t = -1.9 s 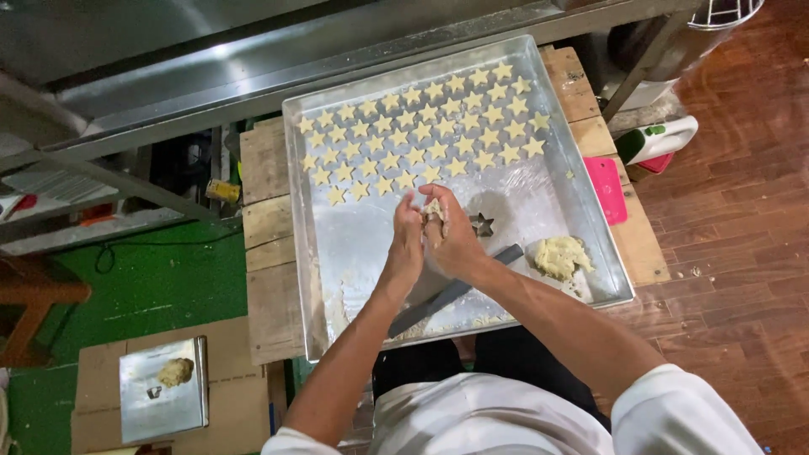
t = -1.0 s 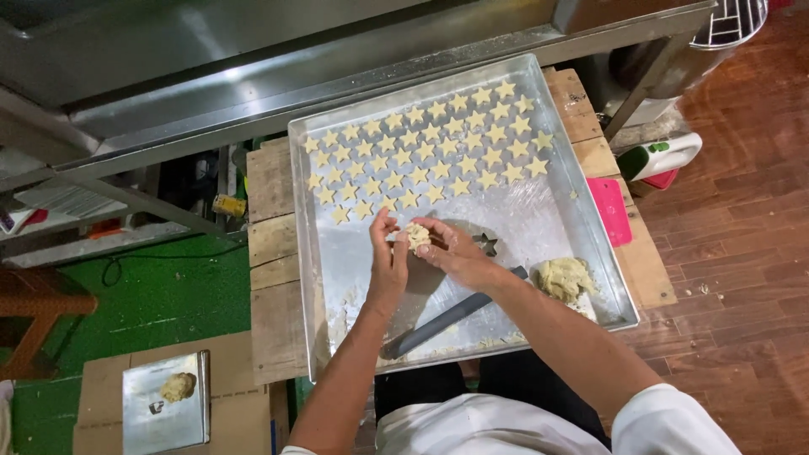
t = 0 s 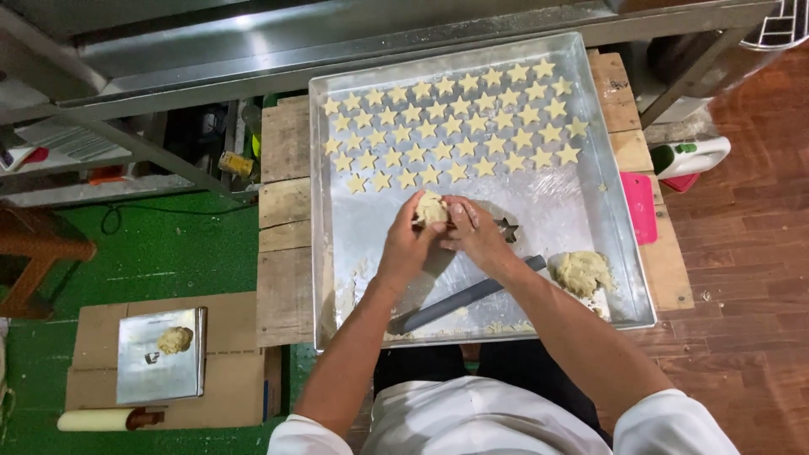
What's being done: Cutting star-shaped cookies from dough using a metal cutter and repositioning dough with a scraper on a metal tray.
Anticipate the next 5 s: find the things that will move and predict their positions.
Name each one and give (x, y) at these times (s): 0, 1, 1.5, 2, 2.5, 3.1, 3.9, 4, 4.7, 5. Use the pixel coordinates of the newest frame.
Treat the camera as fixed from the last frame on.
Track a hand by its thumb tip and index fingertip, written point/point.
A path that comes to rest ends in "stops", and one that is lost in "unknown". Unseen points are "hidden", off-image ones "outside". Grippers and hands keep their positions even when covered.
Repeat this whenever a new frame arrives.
small pale dough ball: (431, 210) (443, 219) (456, 217) (450, 222) (446, 208) (450, 205) (449, 209) (443, 205) (453, 219) (444, 220)
left hand: (444, 222)/(421, 193) (436, 217)/(439, 203) (438, 214)/(441, 204) (439, 210)/(445, 210) (430, 211)/(439, 208) (443, 215)/(443, 201) (440, 212)/(436, 192) (451, 219)/(430, 188) (448, 219)/(442, 203) (437, 212)/(438, 207)
right hand: (456, 204)/(441, 201) (436, 238)/(440, 197) (459, 207)/(469, 200) (449, 227)/(450, 208) (448, 223)/(460, 184) (454, 211)/(465, 195) (459, 205)/(460, 198) (456, 206)/(458, 194) (460, 209)/(461, 198) (442, 234)/(449, 207)

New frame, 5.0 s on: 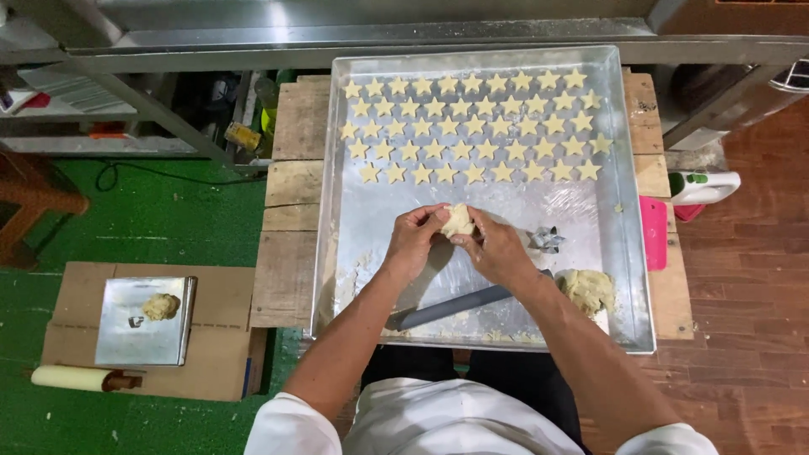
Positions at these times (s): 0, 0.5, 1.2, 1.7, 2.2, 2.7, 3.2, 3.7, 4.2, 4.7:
left hand: (451, 211)/(452, 207) (455, 221)/(448, 198) (449, 214)/(448, 225) (446, 210)/(455, 221) (463, 228)/(455, 213) (445, 207)/(442, 190) (458, 227)/(455, 212) (453, 224)/(449, 234) (440, 211)/(439, 192) (435, 195)/(437, 197)
right hand: (453, 235)/(463, 209) (454, 230)/(469, 238) (463, 216)/(468, 202) (474, 216)/(472, 211) (475, 216)/(472, 195) (472, 212)/(472, 198) (462, 221)/(469, 199) (464, 238)/(465, 212) (461, 225)/(466, 199) (457, 231)/(460, 213)

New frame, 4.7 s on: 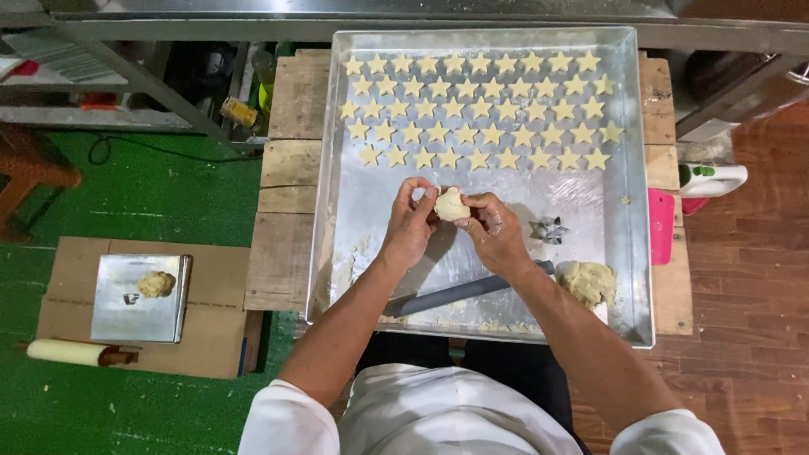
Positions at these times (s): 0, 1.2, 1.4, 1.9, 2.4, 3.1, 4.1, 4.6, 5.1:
small pale dough ball: (451, 205) (459, 204) (465, 211) (461, 226) (453, 215) (461, 218) (458, 209) (457, 222) (460, 208)
left hand: (437, 181)/(439, 183) (458, 210)/(453, 189) (460, 208)/(463, 202) (452, 203)/(459, 226) (442, 198)/(453, 200) (455, 208)/(460, 202) (440, 194)/(455, 207) (448, 199)/(460, 225) (440, 202)/(449, 208)
right hand: (458, 219)/(462, 200) (467, 216)/(467, 191) (470, 210)/(467, 200) (458, 232)/(462, 206) (458, 228)/(463, 205) (456, 232)/(464, 199) (467, 214)/(466, 201) (466, 228)/(467, 207) (473, 207)/(468, 206)

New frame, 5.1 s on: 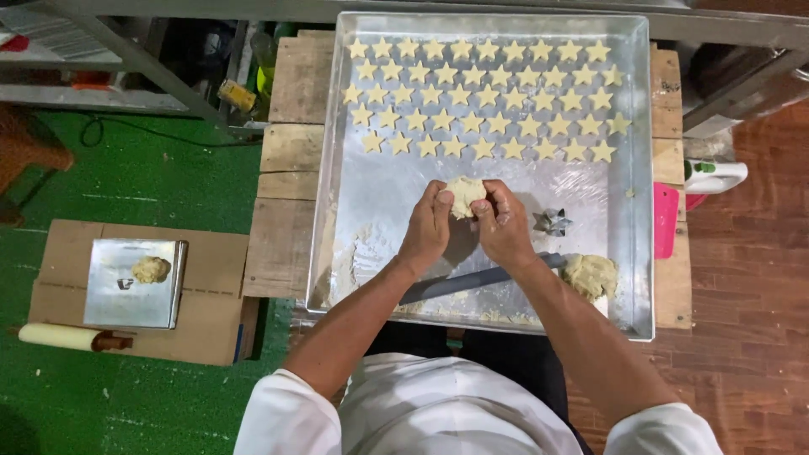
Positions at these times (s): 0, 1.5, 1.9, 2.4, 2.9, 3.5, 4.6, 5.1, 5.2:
small pale dough ball: (464, 197) (462, 197) (459, 202) (461, 198) (468, 191) (461, 206) (460, 201) (475, 209) (475, 214)
left hand: (444, 191)/(453, 197) (454, 182)/(459, 189) (448, 179)/(464, 195) (449, 184)/(456, 192) (460, 189)/(458, 177) (452, 183)/(452, 184) (452, 191)/(461, 190) (471, 212)/(467, 196) (471, 209)/(471, 196)
right hand: (478, 196)/(472, 196) (459, 214)/(473, 171) (463, 206)/(465, 199) (467, 204)/(469, 211) (462, 207)/(483, 180) (457, 216)/(466, 190) (556, 212)/(546, 193) (474, 216)/(479, 204) (467, 225)/(481, 200)

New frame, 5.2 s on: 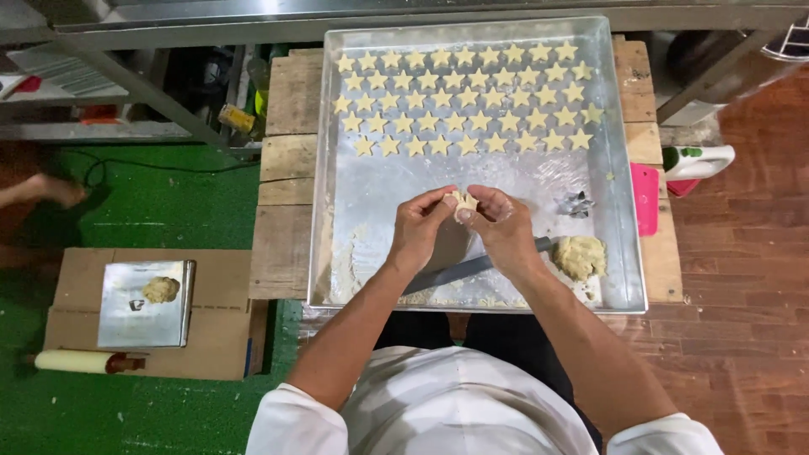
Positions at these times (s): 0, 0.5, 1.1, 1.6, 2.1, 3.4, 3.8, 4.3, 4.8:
left hand: (458, 199)/(458, 188) (454, 218)/(446, 190) (443, 214)/(452, 203) (456, 206)/(461, 198) (444, 195)/(453, 174) (466, 196)/(475, 221) (416, 180)/(412, 132) (467, 214)/(482, 175) (431, 175)/(460, 175)
right hand: (456, 215)/(468, 191) (465, 219)/(466, 191) (456, 222)/(452, 203) (463, 217)/(467, 200) (480, 185)/(480, 170) (522, 166)/(504, 148) (506, 174)/(473, 205) (526, 175)/(475, 158) (515, 177)/(477, 160)

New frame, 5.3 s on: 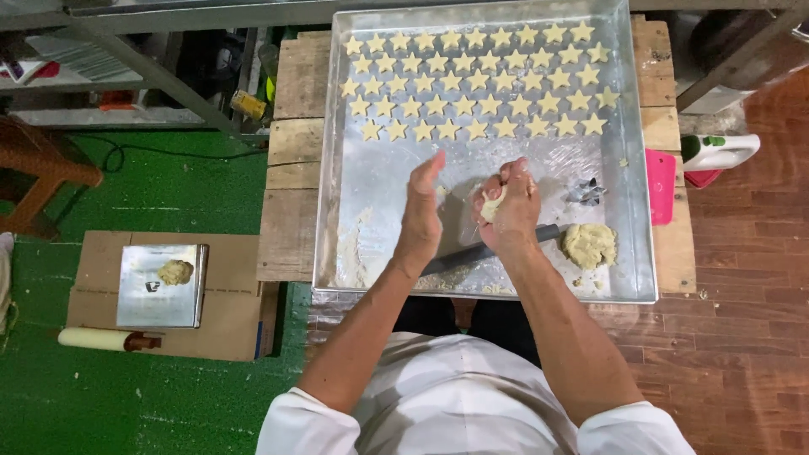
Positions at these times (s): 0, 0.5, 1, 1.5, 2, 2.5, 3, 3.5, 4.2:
small pale dough ball: (492, 206) (424, 191) (411, 191) (414, 187) (439, 187) (453, 196) (455, 214) (458, 218) (451, 215)
dark gray rolling pin: (480, 252) (480, 252) (480, 252) (480, 252) (480, 252) (480, 252) (480, 252) (480, 252) (453, 221)
left hand: (428, 187)/(441, 151) (413, 173)/(430, 162) (409, 189)/(407, 166) (407, 186)/(403, 167) (441, 191)/(434, 168) (440, 204)/(450, 179) (454, 214)/(460, 202) (456, 212)/(457, 210) (422, 224)/(422, 215)
right hand: (528, 161)/(503, 175) (480, 184)/(476, 156) (452, 192)/(450, 195) (456, 187)/(452, 171) (445, 185)/(446, 171) (464, 195)/(469, 175) (465, 217)/(461, 203) (474, 211)/(467, 213) (477, 228)/(480, 213)

